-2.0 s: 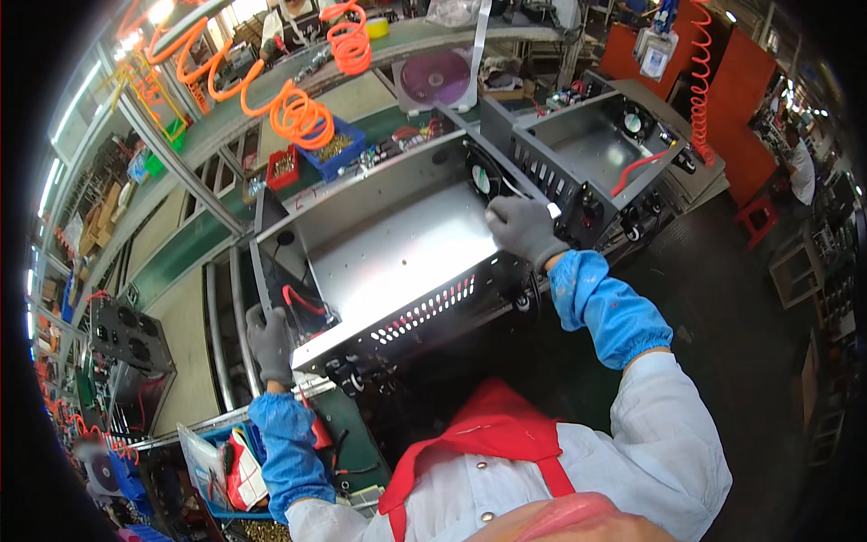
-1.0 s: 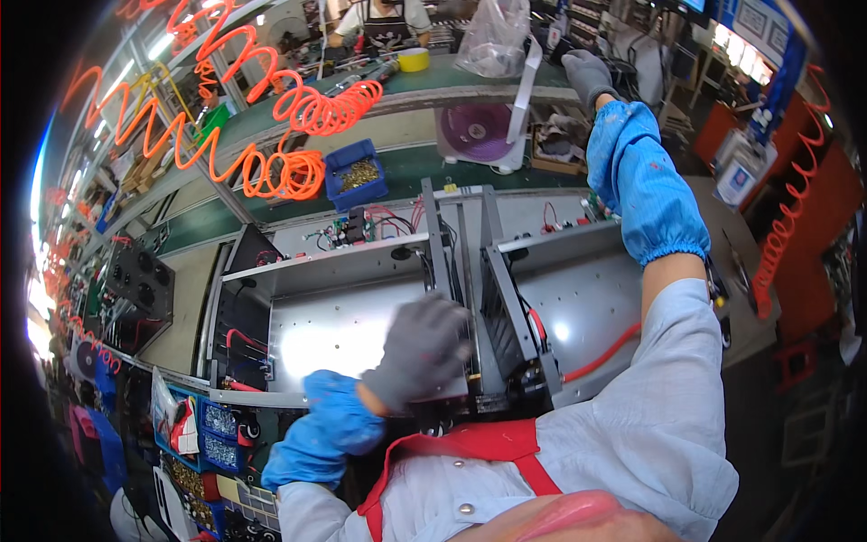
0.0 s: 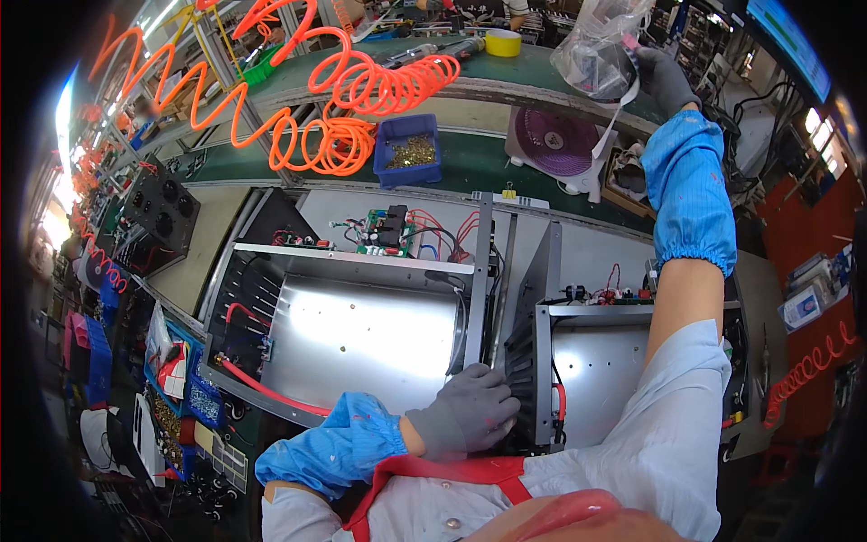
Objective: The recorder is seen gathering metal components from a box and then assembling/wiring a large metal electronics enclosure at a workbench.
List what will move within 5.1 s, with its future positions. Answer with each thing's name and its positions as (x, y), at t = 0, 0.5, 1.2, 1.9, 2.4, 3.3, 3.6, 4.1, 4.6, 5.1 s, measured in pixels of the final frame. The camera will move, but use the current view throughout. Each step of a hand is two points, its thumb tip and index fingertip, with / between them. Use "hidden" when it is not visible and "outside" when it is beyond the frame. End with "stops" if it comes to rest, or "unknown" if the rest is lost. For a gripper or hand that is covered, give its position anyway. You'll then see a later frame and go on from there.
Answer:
white strip of barcode labels: (616, 111) (631, 132) (616, 118) (616, 121) (614, 125) (641, 116) (623, 118) stops
right hand: (640, 50)/(629, 48) (628, 59)/(619, 52) (631, 60)/(628, 50) (626, 67)/(624, 49) (628, 67)/(626, 50) (641, 90)/(647, 99) (619, 210)/(630, 198) (581, 289)/(586, 286) stops

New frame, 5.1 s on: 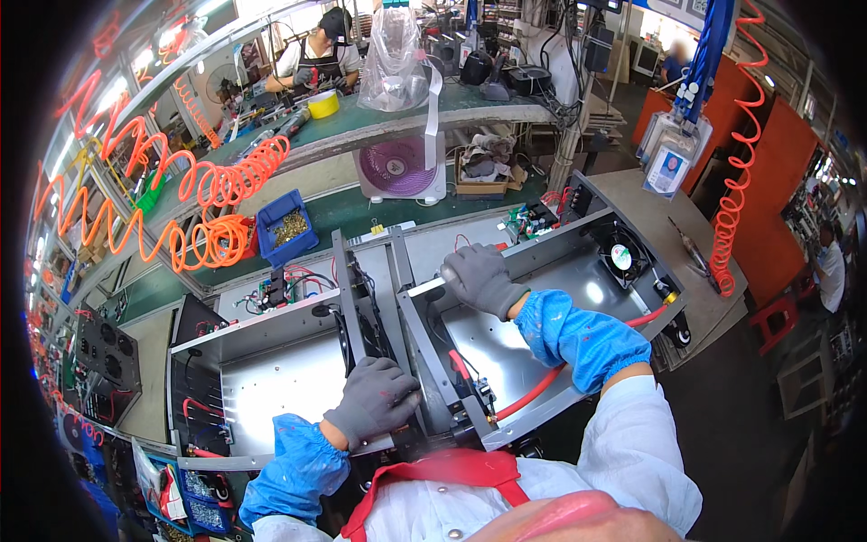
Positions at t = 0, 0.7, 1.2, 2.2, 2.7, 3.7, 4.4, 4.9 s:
left hand: (417, 401)/(414, 389) (418, 399)/(415, 388) (425, 387)/(419, 377) (241, 425)/(232, 414) (197, 429)/(184, 413) (192, 421)/(196, 395) (192, 415)/(197, 388) (195, 389)/(193, 382)
right hand: (447, 272)/(452, 266) (448, 270)/(455, 266) (463, 260)/(459, 249) (463, 263)/(465, 243) (369, 375)/(381, 359) (414, 357)/(405, 319) (423, 351)/(408, 310) (425, 350)/(409, 315)

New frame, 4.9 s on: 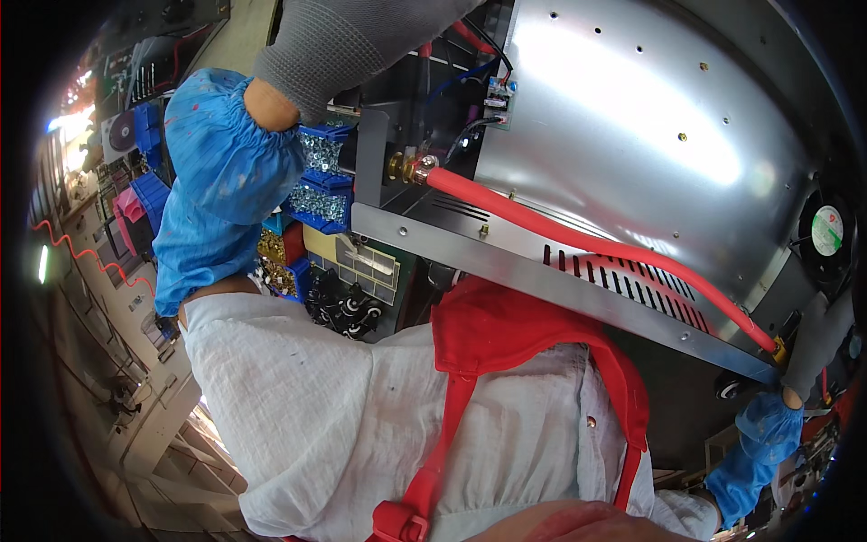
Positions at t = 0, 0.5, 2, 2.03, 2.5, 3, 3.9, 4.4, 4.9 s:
short red cable with black sleeve: (454, 24) (445, 25) (431, 49) (431, 47) (443, 31) (428, 32) (428, 24) (425, 29) (422, 32)

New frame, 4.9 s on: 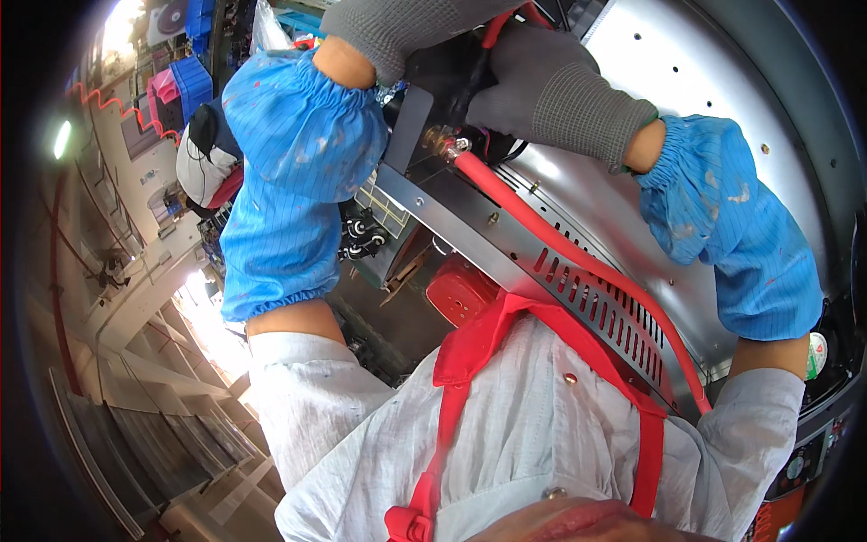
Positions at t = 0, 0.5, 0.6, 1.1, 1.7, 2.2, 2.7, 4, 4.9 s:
short red cable with black sleeve: (497, 24) (501, 23) (493, 26) (483, 41) (508, 29) (454, 41) (469, 43) (512, 87) (512, 87)
right hand: (478, 103)/(507, 81) (506, 86)/(505, 66) (520, 85)/(506, 62) (537, 66)/(538, 46) (584, 132)/(591, 108) (515, 93)/(542, 76) (650, 314)/(675, 267) (709, 257)/(711, 238) (701, 281)/(697, 259)

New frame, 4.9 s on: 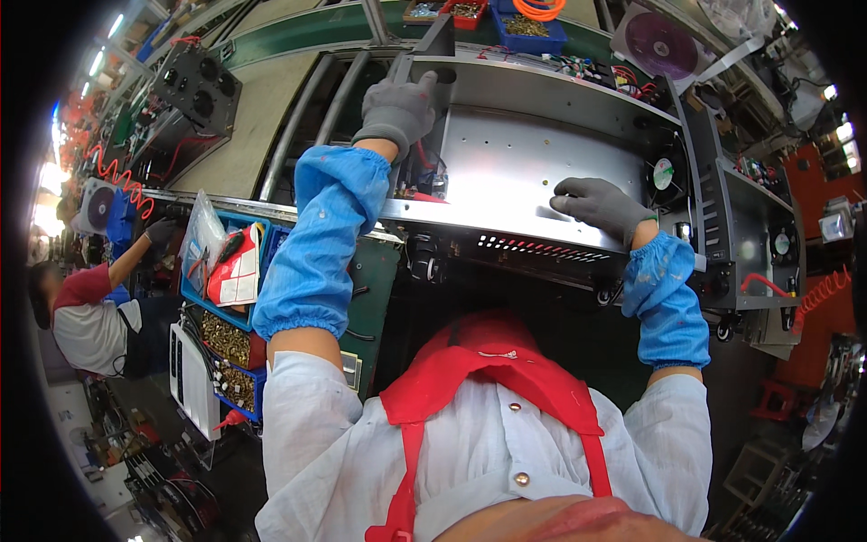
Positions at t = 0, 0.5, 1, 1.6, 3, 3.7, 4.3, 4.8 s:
left hand: (425, 109)/(429, 77) (476, 72)/(477, 47) (473, 66)/(481, 42) (468, 67)/(481, 39) (474, 63)/(487, 47) (449, 127)/(451, 121) (452, 133)/(442, 128) (441, 134)/(442, 134)

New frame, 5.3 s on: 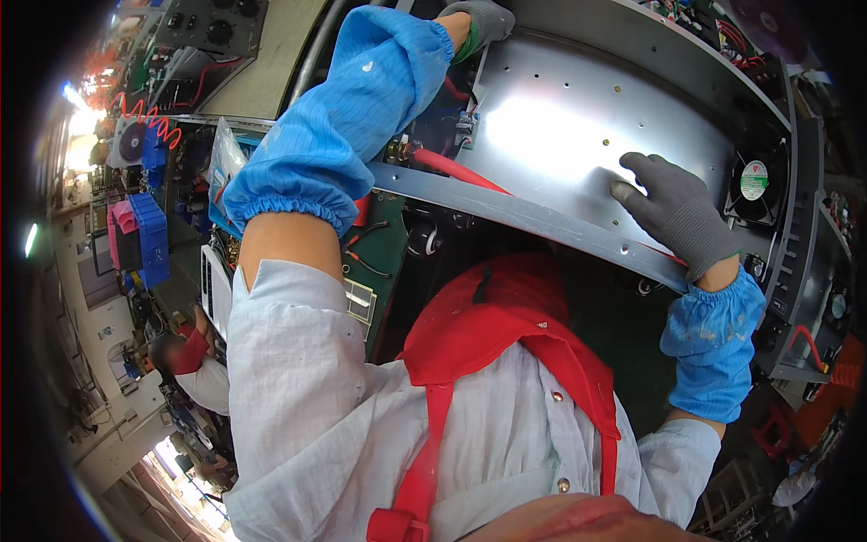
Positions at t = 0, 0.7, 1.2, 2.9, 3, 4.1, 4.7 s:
left hand: (456, 40)/(475, 34) (443, 51)/(465, 47) (488, 62)/(483, 68) (489, 60)/(477, 60) (492, 60)/(480, 61) (465, 50)/(459, 46) (485, 55)/(493, 54)
right hand: (621, 182)/(636, 175) (618, 183)/(636, 183) (618, 182)/(636, 181) (620, 183)/(636, 177) (621, 184)/(637, 179) (610, 207)/(635, 208) (621, 202)/(644, 206)

